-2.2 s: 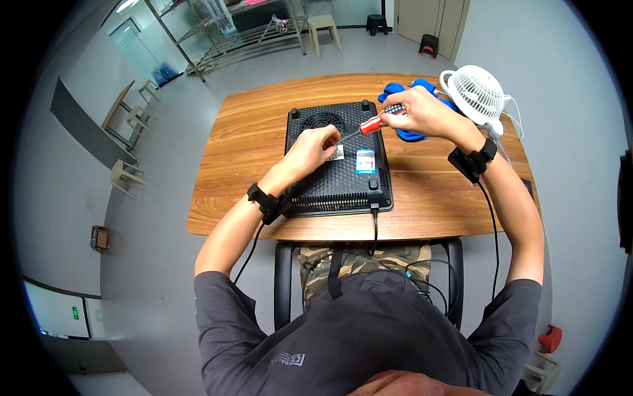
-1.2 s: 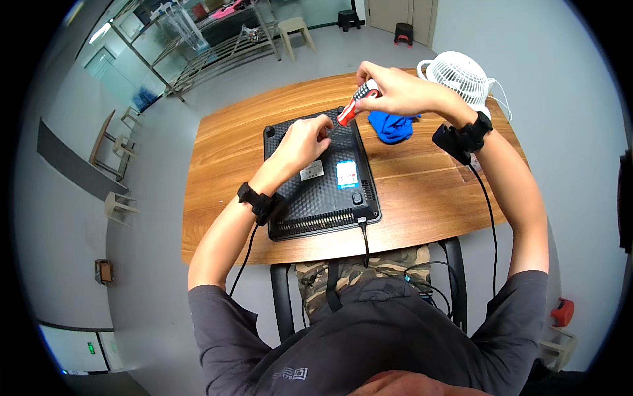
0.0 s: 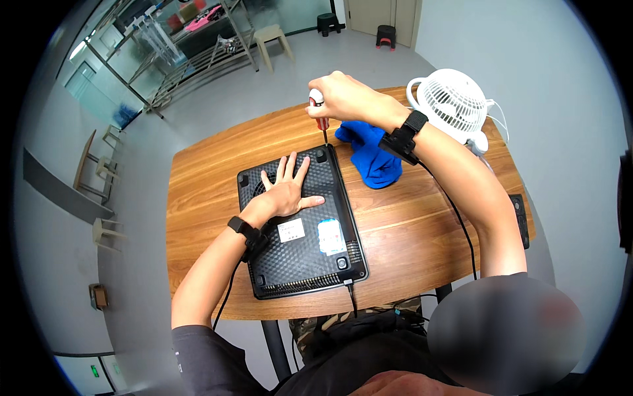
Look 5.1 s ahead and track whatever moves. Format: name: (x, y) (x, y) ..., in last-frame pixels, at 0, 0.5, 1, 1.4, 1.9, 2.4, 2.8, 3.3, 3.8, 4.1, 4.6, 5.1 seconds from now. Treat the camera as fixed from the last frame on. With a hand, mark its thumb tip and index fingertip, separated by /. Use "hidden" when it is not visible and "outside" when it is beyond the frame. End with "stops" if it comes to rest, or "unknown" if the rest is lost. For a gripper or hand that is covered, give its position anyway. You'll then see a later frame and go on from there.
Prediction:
right hand: (312, 110)/(321, 102) (305, 110)/(313, 102) (305, 109)/(313, 101) (305, 108)/(313, 99) (305, 107)/(313, 98) (306, 106)/(317, 98) (299, 109)/(318, 108) (309, 111)/(311, 103) (310, 106)/(316, 108) (306, 112)/(310, 115) (310, 110)/(312, 107) (306, 113)/(314, 113)

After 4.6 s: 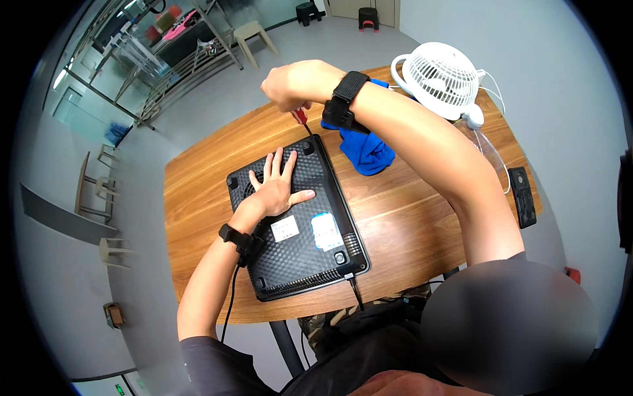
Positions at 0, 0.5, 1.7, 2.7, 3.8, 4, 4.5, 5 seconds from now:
right hand: (288, 102)/(290, 99) (285, 106)/(294, 104) (288, 105)/(285, 98) (299, 109)/(288, 96) (293, 101)/(305, 99) (289, 99)/(297, 84) (291, 103)/(297, 97) (297, 105)/(304, 99)

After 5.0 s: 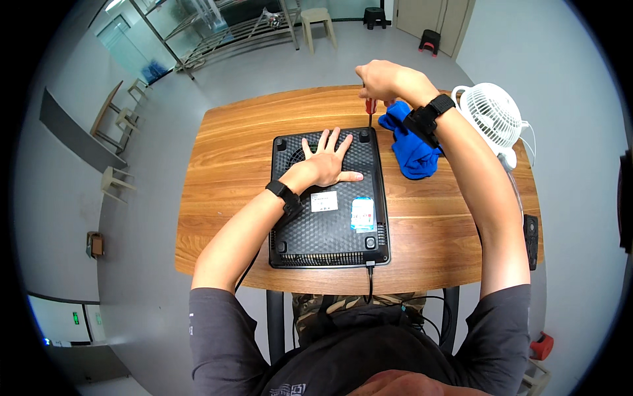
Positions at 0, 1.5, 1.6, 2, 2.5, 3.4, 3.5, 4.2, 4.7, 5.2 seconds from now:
red-handled screwdriver: (371, 104) (371, 106) (372, 106) (370, 106) (378, 107) (376, 107) (375, 107) (375, 104) (374, 101) (306, 119)
right hand: (369, 94)/(376, 92) (374, 89)/(376, 97) (376, 90)/(377, 99) (363, 91)/(377, 93) (371, 98)/(388, 96) (375, 96)/(387, 96) (375, 96)/(387, 95) (370, 96)/(383, 87) (369, 91)/(381, 81) (306, 103)/(320, 89)

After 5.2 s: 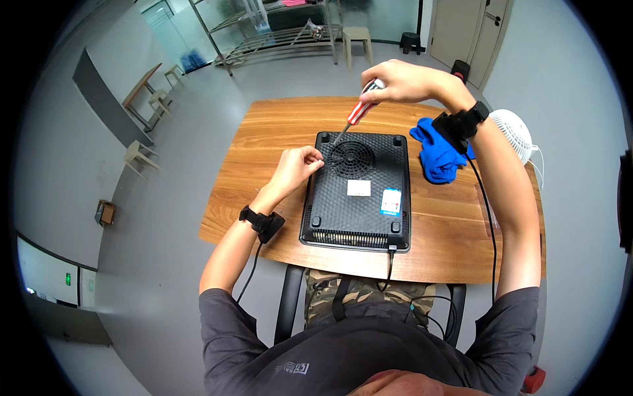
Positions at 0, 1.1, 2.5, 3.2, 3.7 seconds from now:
red-handled screwdriver: (358, 113) (342, 138) (340, 134) (339, 135) (340, 122)
left hand: (320, 165)/(318, 161) (328, 169)/(325, 164) (330, 169)/(330, 151) (328, 167)/(323, 163) (339, 180)/(326, 147)
right hand: (362, 100)/(371, 92) (342, 130)/(351, 116) (339, 127)/(351, 112) (339, 127)/(351, 114) (340, 115)/(353, 101)

